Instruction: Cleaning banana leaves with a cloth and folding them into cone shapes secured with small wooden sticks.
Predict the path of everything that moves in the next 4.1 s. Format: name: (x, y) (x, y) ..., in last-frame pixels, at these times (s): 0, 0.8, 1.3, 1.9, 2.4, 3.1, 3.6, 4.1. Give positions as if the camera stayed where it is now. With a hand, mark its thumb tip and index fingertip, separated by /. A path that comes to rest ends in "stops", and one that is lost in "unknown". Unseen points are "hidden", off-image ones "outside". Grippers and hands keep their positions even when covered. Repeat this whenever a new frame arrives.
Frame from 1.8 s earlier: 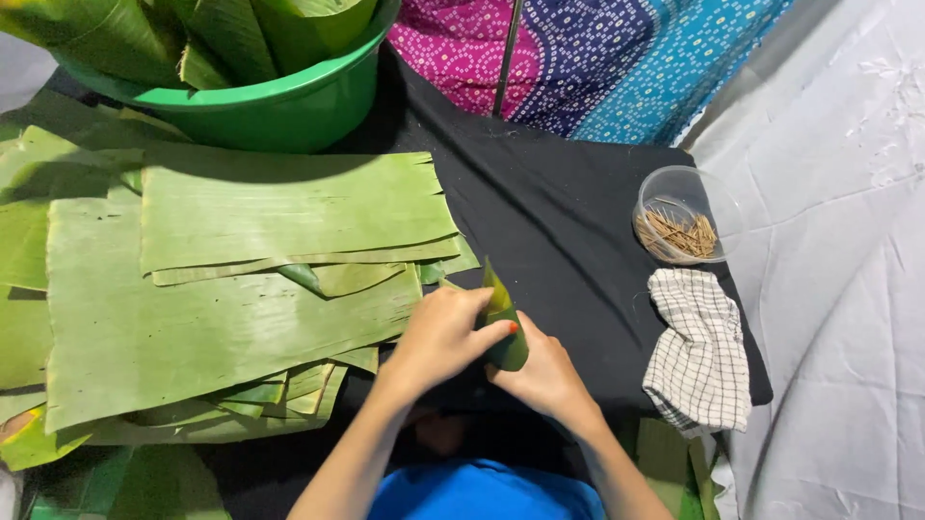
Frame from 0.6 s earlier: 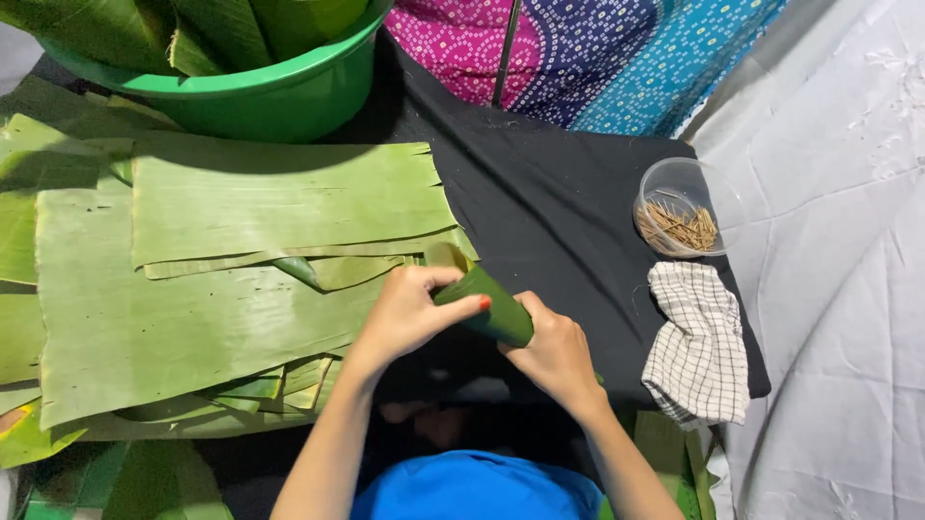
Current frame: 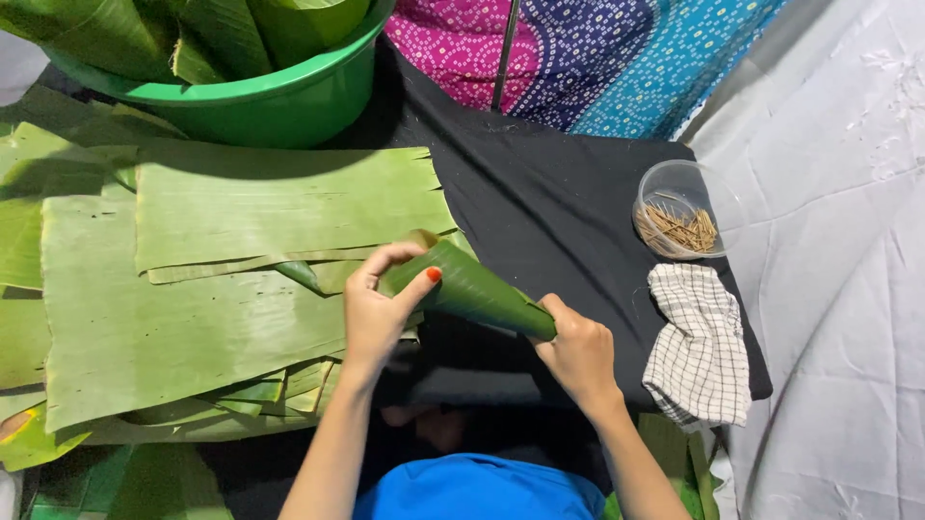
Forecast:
banana leaf cone: (471, 292) (461, 282) (479, 273) (489, 268) (507, 255) (591, 219) (587, 186) (577, 185)
left hand: (445, 272)/(427, 255) (477, 283)/(472, 252) (504, 285)/(498, 251) (526, 317)/(510, 267) (526, 317)/(530, 277) (609, 281)/(612, 250) (588, 217)/(584, 201) (587, 226)/(585, 208)
right hand: (534, 329)/(543, 322) (511, 350)/(519, 328) (516, 345)/(506, 342) (536, 322)/(512, 333) (541, 332)/(530, 336) (605, 297)/(582, 312) (681, 242)/(670, 228) (635, 239)/(638, 231)

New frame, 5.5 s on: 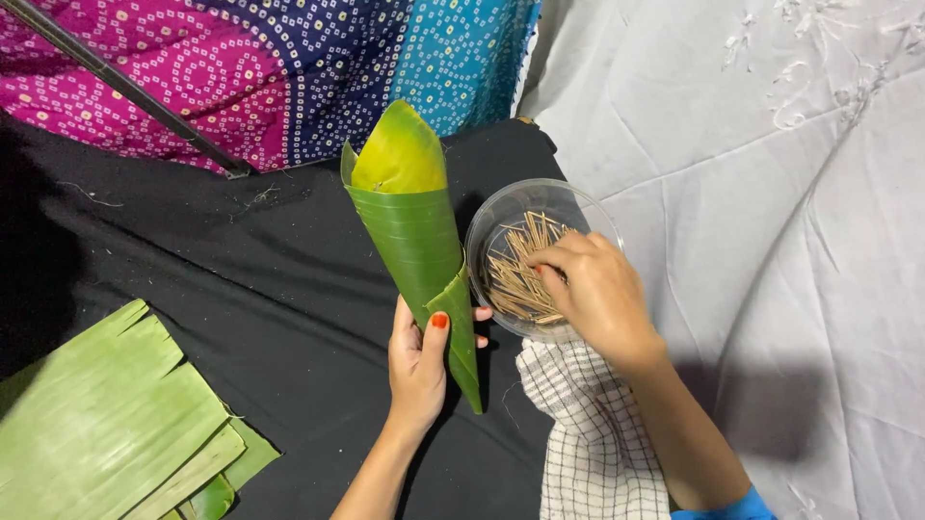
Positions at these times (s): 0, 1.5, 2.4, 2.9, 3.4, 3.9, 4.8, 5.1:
banana leaf cone: (419, 246) (427, 244) (429, 247) (416, 270) (308, 399) (264, 420) (201, 441) (203, 436)
small wooden stick: hidden hidden hidden (507, 327) (369, 510) outside outside outside
left hand: (444, 314)/(441, 272) (445, 310)/(437, 265) (447, 312)/(439, 266) (430, 337)/(423, 287) (326, 472)/(331, 410) (285, 495)/(280, 432) (271, 488)/(255, 431) (272, 486)/(260, 430)
right hand: (542, 270)/(534, 262) (540, 281)/(529, 266) (529, 288)/(524, 284) (528, 329)/(507, 321) (378, 515)/(365, 500) outside/(282, 512) outside outside

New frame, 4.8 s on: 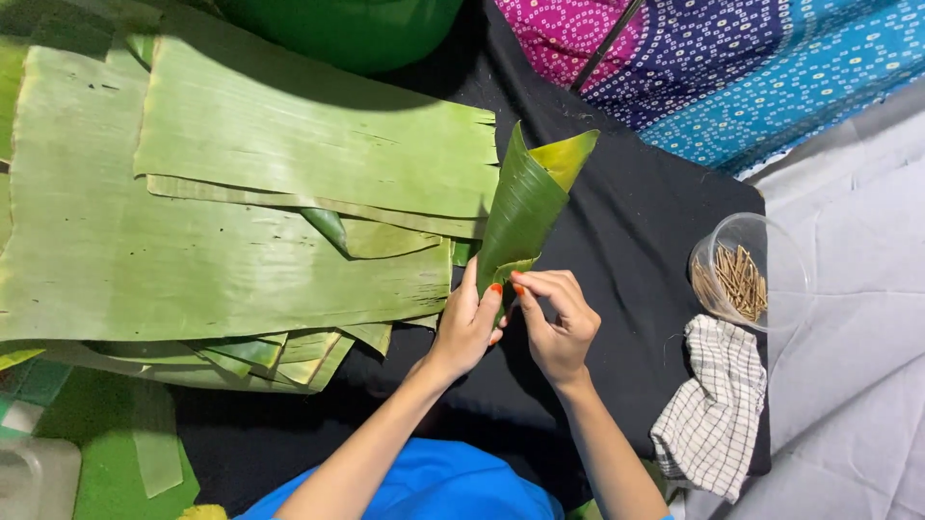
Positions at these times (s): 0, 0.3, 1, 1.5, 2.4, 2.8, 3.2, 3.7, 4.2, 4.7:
banana leaf cone: (520, 220) (522, 218) (527, 216) (531, 229) (551, 222) (542, 223) (550, 224) (568, 228) (546, 219) (537, 224)
small wooden stick: (509, 283) (510, 281) (508, 279) (532, 271) (537, 270) (538, 266) (540, 266) (542, 275) (538, 260) (527, 267)
left hand: (493, 287)/(496, 251) (492, 288)/(499, 253) (500, 289)/(500, 249) (510, 293)/(518, 252) (524, 299)/(531, 259) (518, 290)/(510, 241) (527, 297)/(517, 242) (518, 305)/(522, 243) (506, 278)/(519, 244) (493, 257)/(513, 246)
right hand: (519, 279)/(515, 273) (519, 277)/(514, 271) (513, 279)/(511, 270) (542, 263)/(538, 264) (541, 259)/(543, 266) (539, 262)/(533, 263) (543, 256)/(536, 259) (545, 267)/(540, 279) (546, 258)/(547, 255) (532, 267)/(531, 265)

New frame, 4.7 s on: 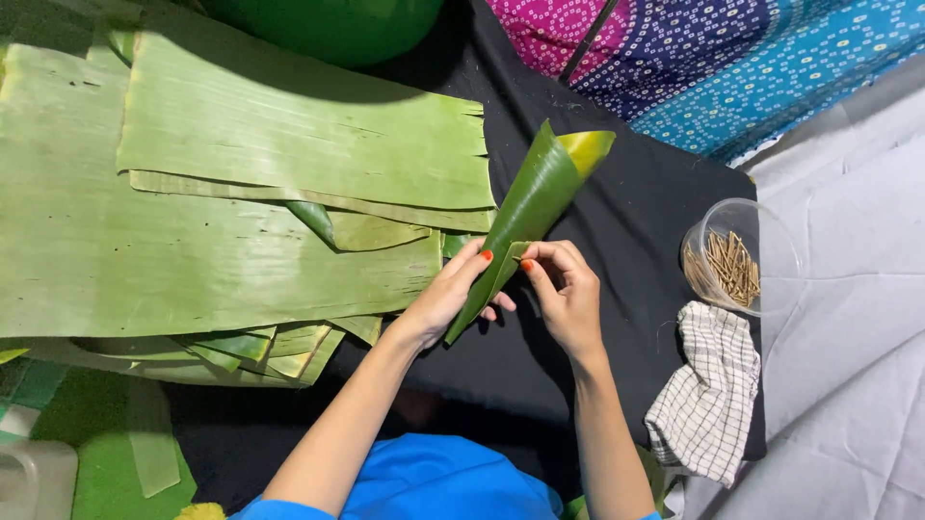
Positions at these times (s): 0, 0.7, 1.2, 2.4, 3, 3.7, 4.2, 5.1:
banana leaf cone: (528, 217) (532, 214) (530, 213) (430, 215) (503, 211) (514, 208) (482, 187) (511, 199)
left hand: (484, 251)/(504, 239) (492, 263)/(508, 236) (490, 260)/(504, 232) (510, 274)/(507, 246) (513, 297)/(503, 250) (509, 293)/(515, 247) (490, 260)/(485, 232) (498, 269)/(502, 232)
right hand: (523, 260)/(522, 258) (522, 263)/(518, 259) (520, 259)/(522, 259) (499, 296)/(522, 238) (512, 282)/(523, 264) (516, 261)/(516, 258) (538, 266)/(541, 269) (517, 275)/(532, 281)

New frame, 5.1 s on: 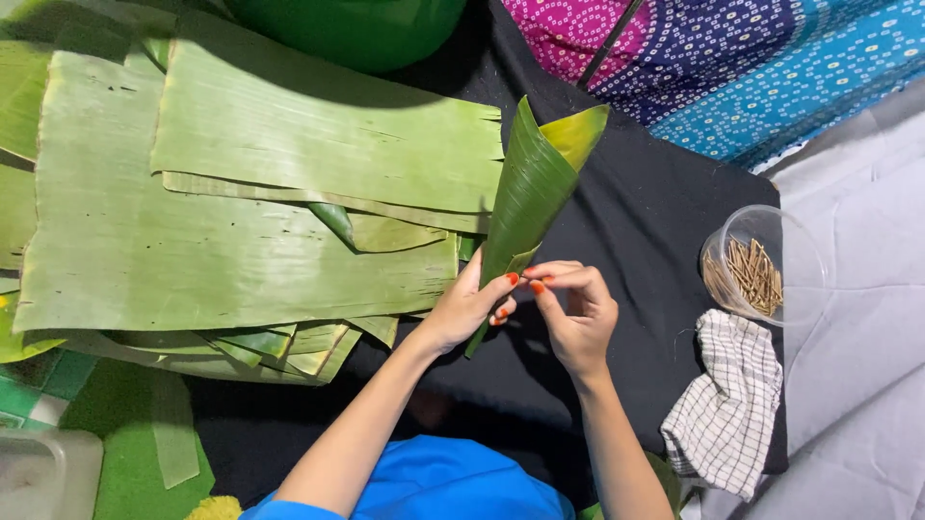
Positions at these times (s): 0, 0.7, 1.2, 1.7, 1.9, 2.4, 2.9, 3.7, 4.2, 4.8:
banana leaf cone: (525, 207) (533, 211) (539, 213) (537, 221) stops
right hand: (530, 283)/(544, 290) (530, 282)/(540, 286) (528, 277)/(536, 282) (536, 272)/(543, 273) (537, 270)/(538, 268) (542, 267)/(535, 266) (538, 269)/(532, 268) stops

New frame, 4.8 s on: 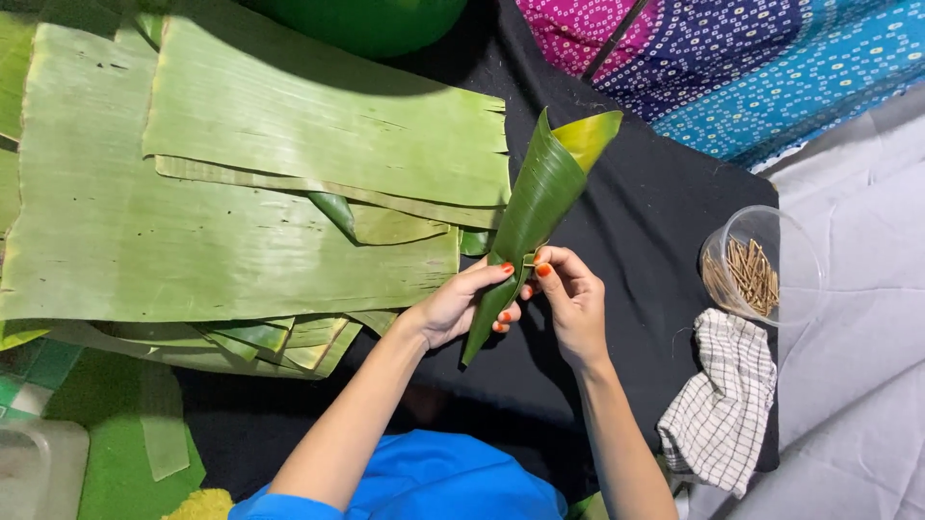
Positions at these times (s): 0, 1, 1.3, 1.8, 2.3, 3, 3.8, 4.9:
banana leaf cone: (535, 217) (498, 219) (470, 234) (448, 237) (474, 248) (474, 244) (588, 286) (565, 244)
left hand: (510, 269)/(526, 244) (513, 279)/(513, 222) (514, 288)/(520, 231) (471, 250)/(467, 213) (467, 268)/(456, 199) (495, 286)/(458, 202) (619, 335)/(583, 231) (565, 286)/(531, 205)
right hand: (538, 262)/(531, 265) (499, 301)/(530, 267) (512, 296)/(535, 266) (547, 272)/(572, 248) (586, 267)/(591, 266) (564, 265)/(591, 249) (542, 312)/(564, 289) (552, 317)/(540, 290)

